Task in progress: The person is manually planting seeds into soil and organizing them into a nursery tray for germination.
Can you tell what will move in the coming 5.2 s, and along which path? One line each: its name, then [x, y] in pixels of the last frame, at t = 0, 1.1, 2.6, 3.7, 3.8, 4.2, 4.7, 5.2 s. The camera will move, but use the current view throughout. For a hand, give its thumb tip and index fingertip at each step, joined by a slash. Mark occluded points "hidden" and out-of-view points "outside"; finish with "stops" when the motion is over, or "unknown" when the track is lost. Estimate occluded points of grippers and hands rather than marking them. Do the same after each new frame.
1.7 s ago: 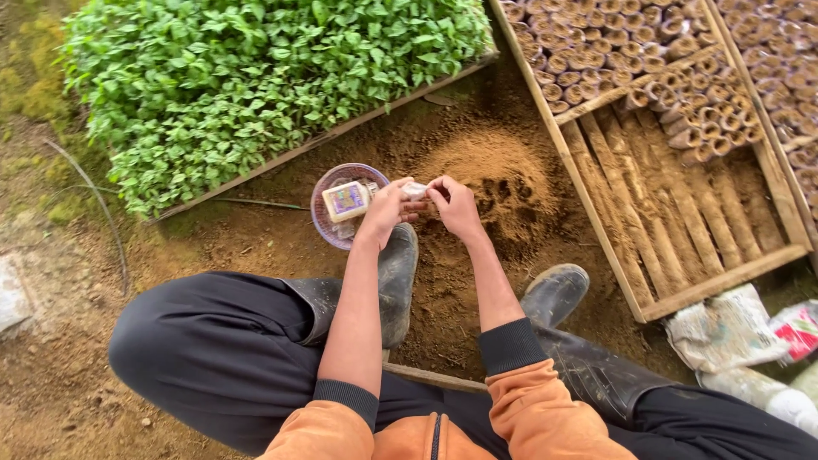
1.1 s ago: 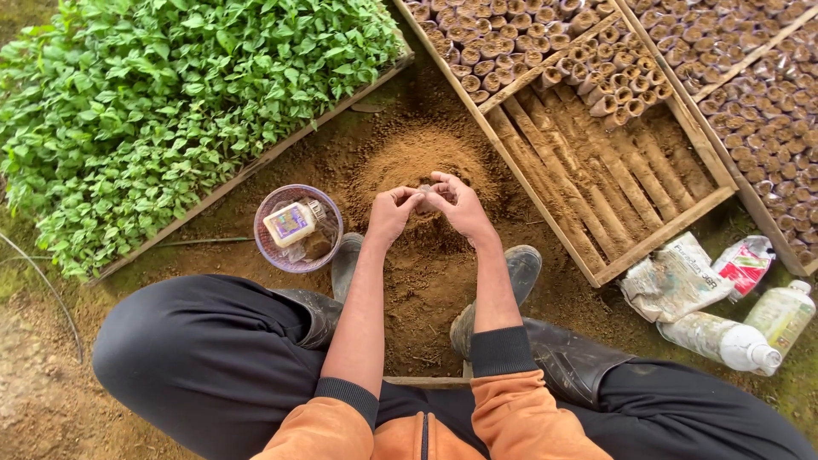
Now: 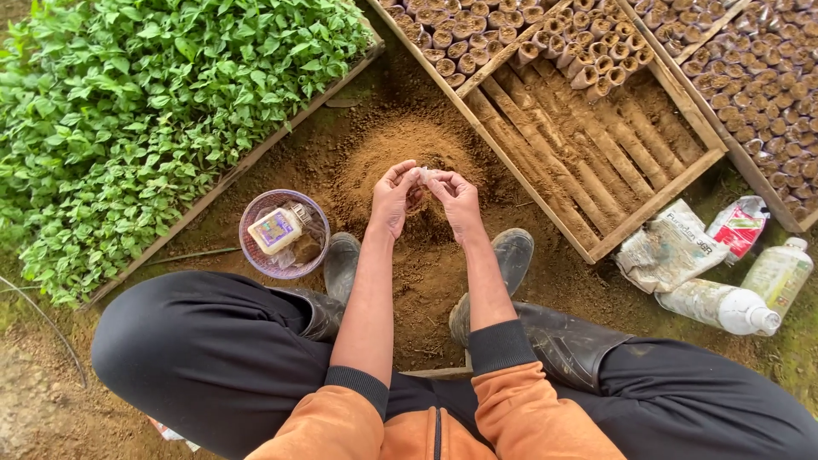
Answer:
small clear plastic seedling bag: [426, 176] [410, 181] [412, 202] stops
left hand: [418, 170]/[413, 163] [392, 169]/[394, 167] [433, 233]/[422, 222] [415, 231]/[415, 222] [418, 230]/[415, 222] [413, 231]/[414, 221] [422, 229]/[419, 208] [418, 231]/[412, 219]
right hand: [425, 179]/[426, 178] [420, 181]/[421, 180] [422, 185]/[424, 178] [414, 209]/[411, 187] [421, 210]/[415, 179] [435, 213]/[435, 197] [425, 205]/[411, 193] [435, 210]/[426, 192]

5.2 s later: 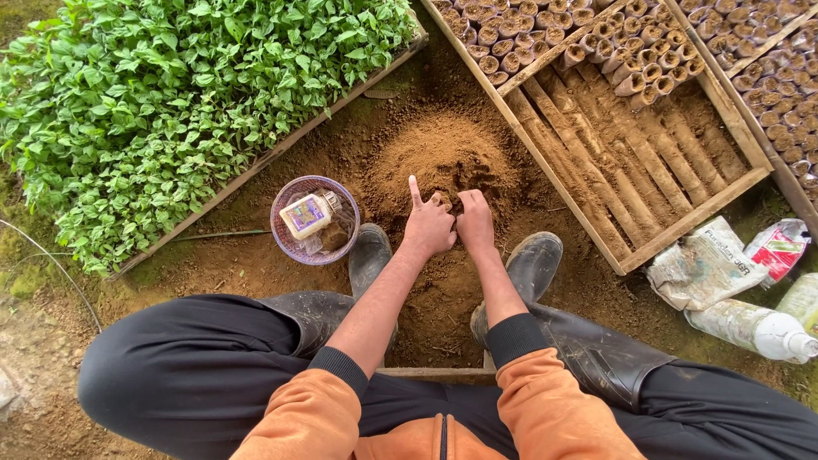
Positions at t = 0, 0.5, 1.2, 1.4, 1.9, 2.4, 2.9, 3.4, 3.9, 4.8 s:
left hand: [449, 231]/[443, 219] [449, 231]/[443, 219] [446, 227]/[442, 216] [447, 229]/[444, 211] [444, 229]/[440, 217] [448, 230]/[441, 216] [452, 227]/[444, 216] [454, 226]/[453, 202] [449, 227]/[445, 214] [447, 225]/[442, 215]
right hand: [465, 212]/[458, 193] [463, 218]/[464, 171] [458, 204]/[445, 187] [462, 208]/[445, 190] [463, 211]/[458, 194] [468, 208]/[449, 193] [461, 224]/[478, 205] [461, 208]/[450, 195] [459, 217]/[462, 195] [461, 223]/[462, 189]

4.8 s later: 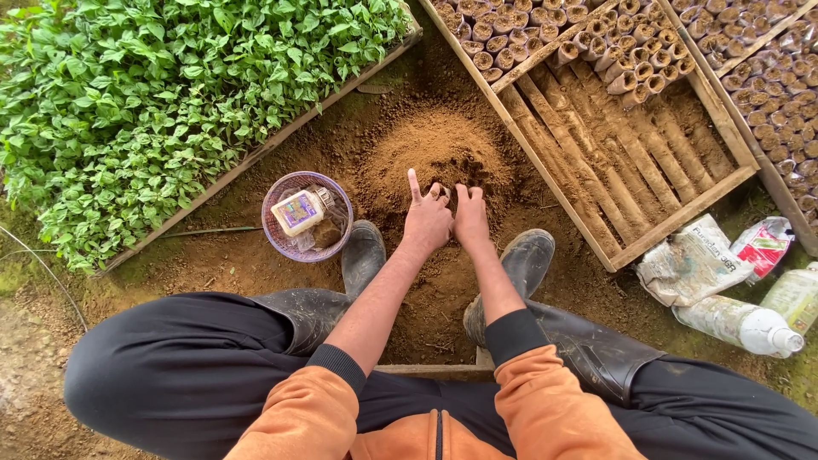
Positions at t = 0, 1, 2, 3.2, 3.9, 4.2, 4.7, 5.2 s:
small clear plastic seedling bag: [444, 194] [444, 196] [445, 197] [447, 196] [451, 192] [450, 181] [430, 182] [429, 187]
left hand: [443, 221]/[438, 212] [444, 225]/[443, 213] [441, 225]/[438, 211] [442, 223]/[439, 211] [440, 185]/[442, 196] [431, 169]/[454, 180] [417, 161]/[439, 176] [418, 167]/[435, 184]
right hand: [457, 220]/[458, 185] [455, 215]/[451, 190] [453, 214]/[452, 188] [458, 198]/[455, 193] [459, 198]/[457, 197] [461, 189]/[460, 183] [460, 201]/[462, 176] [460, 190]/[455, 186]

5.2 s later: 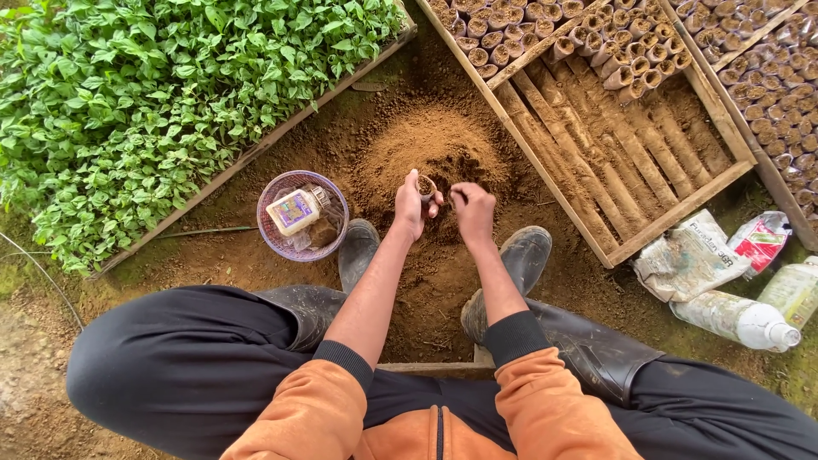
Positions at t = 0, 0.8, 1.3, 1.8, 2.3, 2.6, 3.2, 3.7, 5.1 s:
right hand: [455, 191]/[451, 187] [459, 224]/[475, 201] [456, 179]/[453, 173] [428, 184]/[429, 155] [422, 204]/[418, 170] [419, 202]/[414, 176] [419, 192]/[418, 173] [415, 193]/[414, 169] [428, 174]/[425, 168]

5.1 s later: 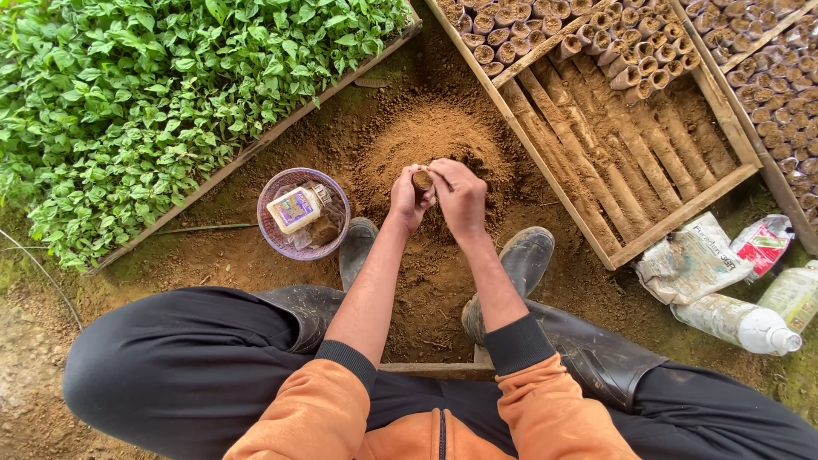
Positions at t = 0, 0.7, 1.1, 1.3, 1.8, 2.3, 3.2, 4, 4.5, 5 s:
right hand: [432, 172]/[429, 165] [412, 187]/[414, 165] [414, 184]/[416, 165] [419, 183]/[416, 163] [419, 187]/[424, 167] [420, 189]/[425, 168] [445, 175]/[442, 169] [414, 187]/[415, 166] stops

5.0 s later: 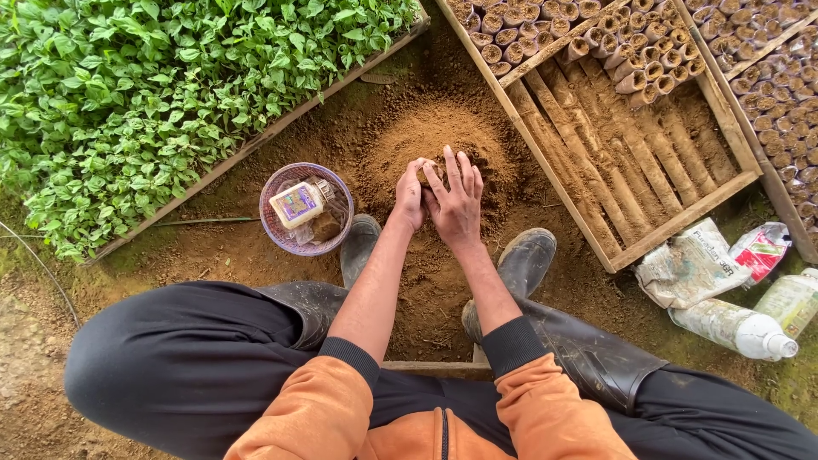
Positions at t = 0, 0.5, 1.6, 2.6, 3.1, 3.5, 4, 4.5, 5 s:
small clear plastic seedling bag: [426, 174] [434, 169] [672, 117] [693, 92] [701, 85] [707, 80] [690, 94] stops
left hand: [419, 160]/[432, 164] [424, 154]/[440, 161] [486, 241]/[483, 214] [460, 265]/[473, 234] [463, 265]/[476, 232] [463, 266]/[476, 232] [467, 269]/[472, 238] [457, 247]/[456, 239] [412, 198]/[395, 180]
right hand: [423, 185]/[426, 164] [425, 179]/[427, 159] [668, 125]/[660, 119] [682, 95]/[693, 86] [684, 89]/[702, 81] [686, 87]/[711, 76] [586, 182]/[599, 170] [533, 223]/[530, 205] [447, 226]/[477, 204]

